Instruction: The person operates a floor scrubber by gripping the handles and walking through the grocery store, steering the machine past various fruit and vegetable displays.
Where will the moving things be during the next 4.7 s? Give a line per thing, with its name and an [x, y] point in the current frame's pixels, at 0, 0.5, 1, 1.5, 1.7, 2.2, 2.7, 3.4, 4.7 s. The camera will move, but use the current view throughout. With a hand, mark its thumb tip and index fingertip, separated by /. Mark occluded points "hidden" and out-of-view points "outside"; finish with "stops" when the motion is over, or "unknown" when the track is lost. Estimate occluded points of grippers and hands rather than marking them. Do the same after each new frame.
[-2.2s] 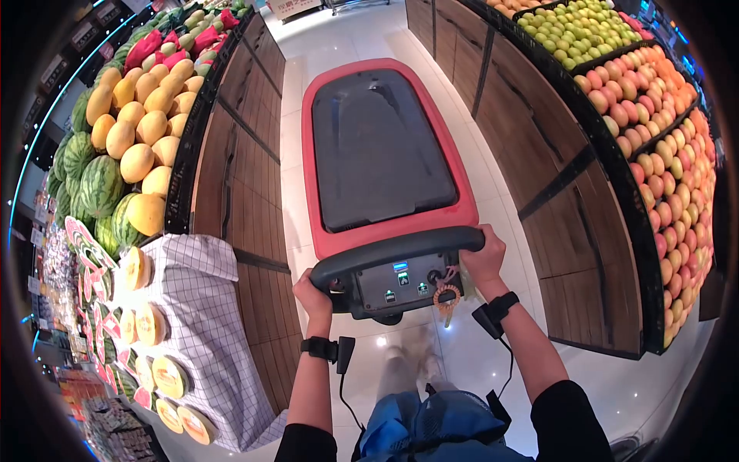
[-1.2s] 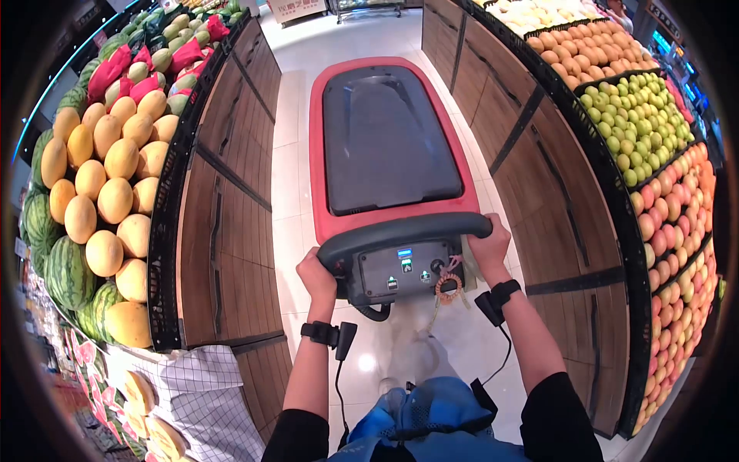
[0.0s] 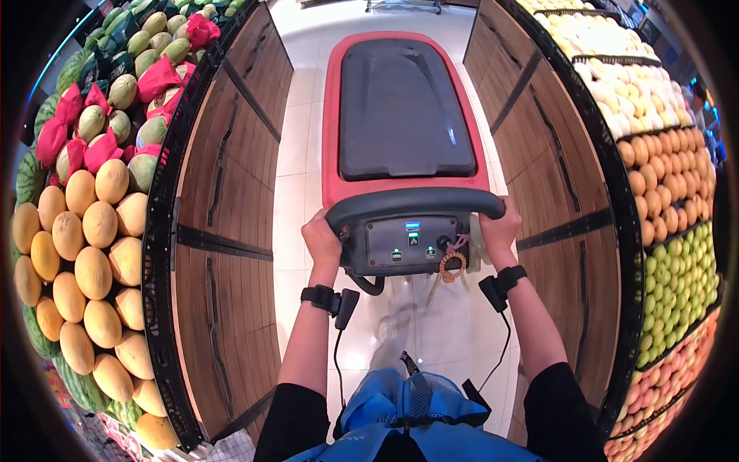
red and gray floor scrubber: [405, 147] [386, 63] [384, 18] outside outside outside outside outside outside
left hand: [328, 213]/[339, 217] [316, 103]/[328, 114] [324, 44]/[333, 55] [327, 12]/[334, 19] [324, 5]/[332, 11] outside outside outside outside
right hand: [479, 205]/[494, 198] [452, 110]/[463, 104] [431, 54]/[438, 48] [413, 21]/[420, 17] [405, 12]/[411, 8] outside outside outside outside

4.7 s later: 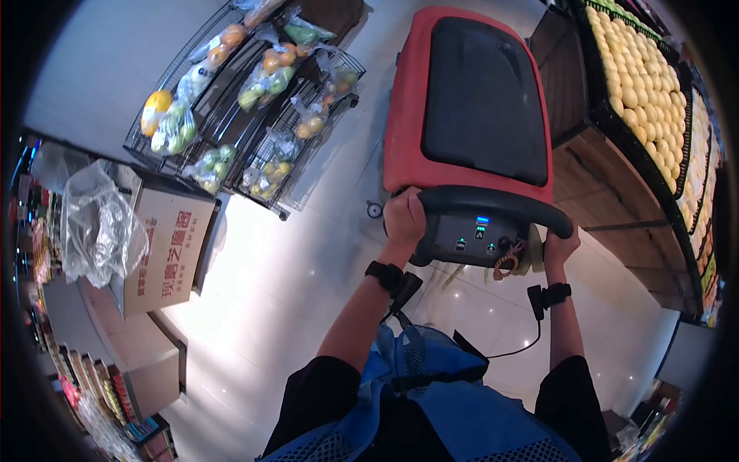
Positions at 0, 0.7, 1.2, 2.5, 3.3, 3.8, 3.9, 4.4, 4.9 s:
red and gray floor scrubber: [478, 134] [474, 39] [477, 4] outside outside outside outside outside outside
left hand: [415, 196]/[423, 196] [397, 63]/[398, 61] [410, 21]/[412, 22] outside outside outside outside outside outside
right hand: [553, 222]/[561, 218] [521, 93]/[532, 90] [512, 40]/[521, 40] outside outside outside outside outside outside

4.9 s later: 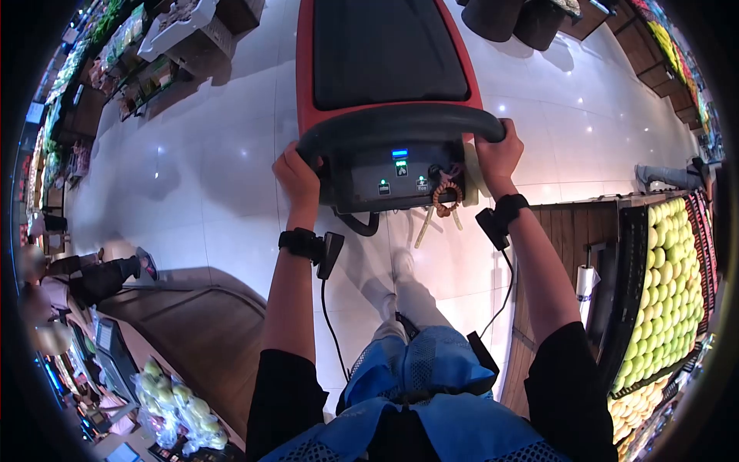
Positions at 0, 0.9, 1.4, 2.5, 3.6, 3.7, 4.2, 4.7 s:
red and gray floor scrubber: [393, 81] outside outside outside outside outside outside outside
left hand: [297, 146]/[305, 145] outside outside outside outside outside stops
right hand: [474, 128]/[493, 123] outside outside outside outside outside outside outside

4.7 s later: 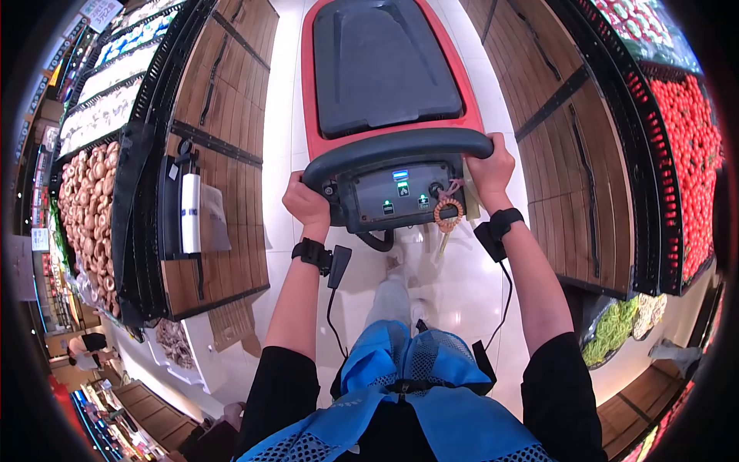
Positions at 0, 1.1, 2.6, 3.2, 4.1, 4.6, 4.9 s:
red and gray floor scrubber: [390, 102] outside outside outside outside stops
left hand: [304, 175]/[307, 174] [289, 13]/[292, 17] outside outside outside outside outside
right hand: [468, 147]/[485, 140] outside outside outside outside outside outside

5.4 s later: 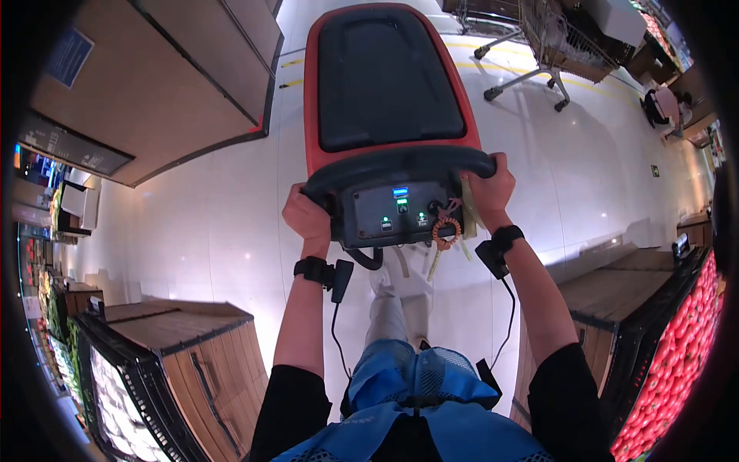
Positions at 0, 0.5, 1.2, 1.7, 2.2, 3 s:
red and gray floor scrubber: [390, 118] [363, 25] outside outside outside outside
left hand: [307, 187]/[307, 187] [295, 70]/[298, 78] [301, 7]/[306, 14] outside outside outside
right hand: [471, 167]/[487, 159] [429, 61]/[441, 55] outside outside outside outside

